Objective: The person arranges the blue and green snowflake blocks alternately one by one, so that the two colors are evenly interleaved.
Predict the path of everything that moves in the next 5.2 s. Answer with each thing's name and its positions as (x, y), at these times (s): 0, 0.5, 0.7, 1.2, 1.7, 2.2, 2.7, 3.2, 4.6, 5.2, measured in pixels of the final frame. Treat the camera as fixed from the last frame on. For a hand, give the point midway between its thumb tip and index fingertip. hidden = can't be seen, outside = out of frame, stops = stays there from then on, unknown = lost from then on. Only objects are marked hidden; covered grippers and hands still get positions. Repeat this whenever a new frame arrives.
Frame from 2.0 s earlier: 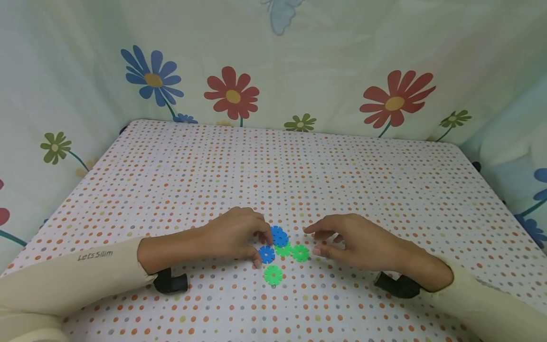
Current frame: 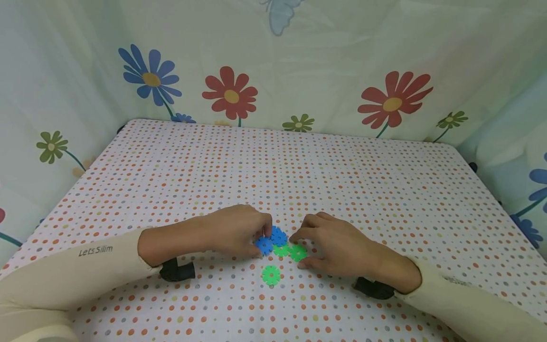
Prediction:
blue snowflake block: (264, 246) (265, 239) (266, 239) (266, 242) (267, 242) (266, 240) (257, 231) (257, 230) (230, 163) (225, 171)
green snowflake block: (298, 253) (298, 253) (298, 253) (297, 253) (298, 252) (298, 251) (298, 251) (298, 249) (298, 254) (303, 265)
left hand: (276, 246) (281, 236) (282, 236) (278, 244) (280, 244) (279, 241) (272, 235) (271, 233) (240, 161) (237, 171)
right hand: (308, 256) (307, 256) (307, 256) (307, 256) (307, 255) (306, 254) (307, 254) (309, 254) (310, 257) (314, 267)

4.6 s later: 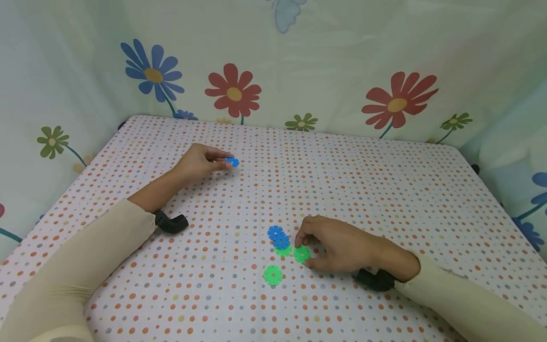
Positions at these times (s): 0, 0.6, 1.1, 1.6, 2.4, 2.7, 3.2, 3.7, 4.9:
green snowflake block: (302, 254) (306, 265) (303, 265) (287, 249) (246, 175) (242, 172) stops
left hand: (243, 160) (239, 169) stops
right hand: (313, 257) (318, 267) (313, 269) (300, 249) (258, 175) (255, 170) stops

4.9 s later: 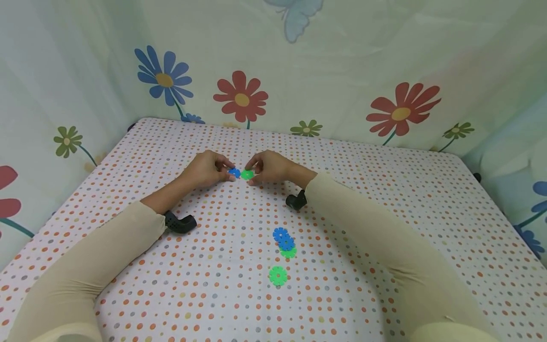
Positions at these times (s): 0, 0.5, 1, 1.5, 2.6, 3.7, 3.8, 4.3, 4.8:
green snowflake block: (278, 276) (278, 276) (278, 276) (278, 276) (279, 277) (278, 279) (277, 280) (276, 256) (268, 186)
left hand: (246, 173) (248, 171) (260, 169) (261, 175) stops
right hand: (260, 175) (268, 202) (287, 265) (283, 280) (292, 280) (288, 283) (288, 283) (287, 258) (281, 187)

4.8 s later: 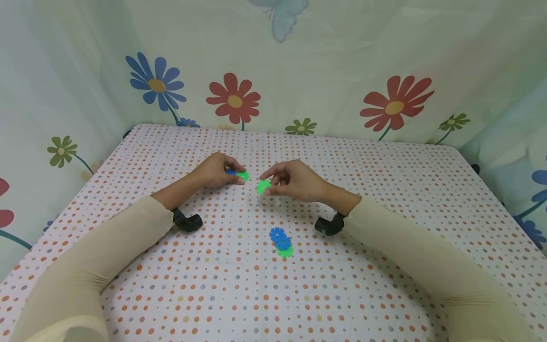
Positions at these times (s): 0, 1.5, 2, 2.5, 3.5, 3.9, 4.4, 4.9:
green snowflake block: (263, 187) (263, 244) (270, 257) stops
blue snowflake block: (282, 243) (282, 243) (282, 243) (282, 243) (284, 242) (284, 244) (281, 246) (268, 204)
right hand: (276, 188) (274, 246) (277, 256) (291, 241) (295, 245) (293, 245) (291, 250) (280, 204)

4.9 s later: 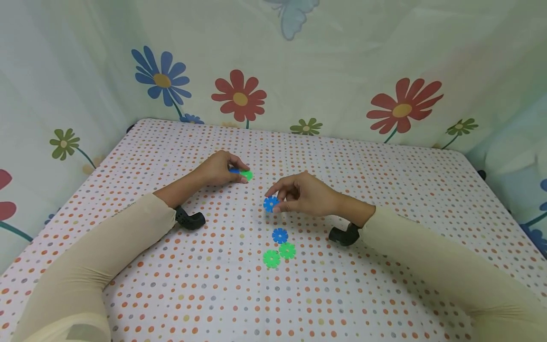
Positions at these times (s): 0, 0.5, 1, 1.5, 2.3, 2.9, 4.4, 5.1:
blue snowflake block: (271, 204) (266, 176) (260, 174) stops
right hand: (283, 205) (276, 175) (271, 174) (270, 173) (270, 175) (271, 175) (290, 333) (302, 283)

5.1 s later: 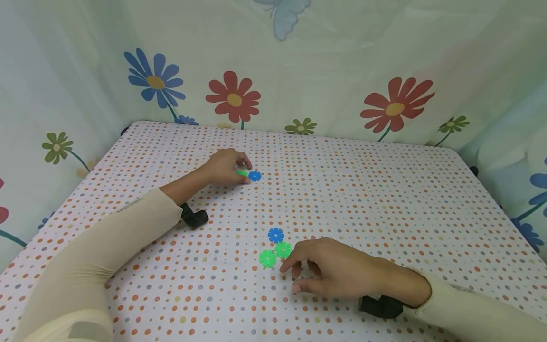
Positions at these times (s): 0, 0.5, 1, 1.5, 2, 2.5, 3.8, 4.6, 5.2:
green snowflake block: (283, 250) (283, 250) (283, 249) (284, 249) (283, 249) (284, 249) (282, 250) (274, 207) (276, 180)
right hand: (298, 281) (297, 251) (296, 250) (296, 248) (294, 251) (295, 252) (291, 251) (287, 207) (288, 178)

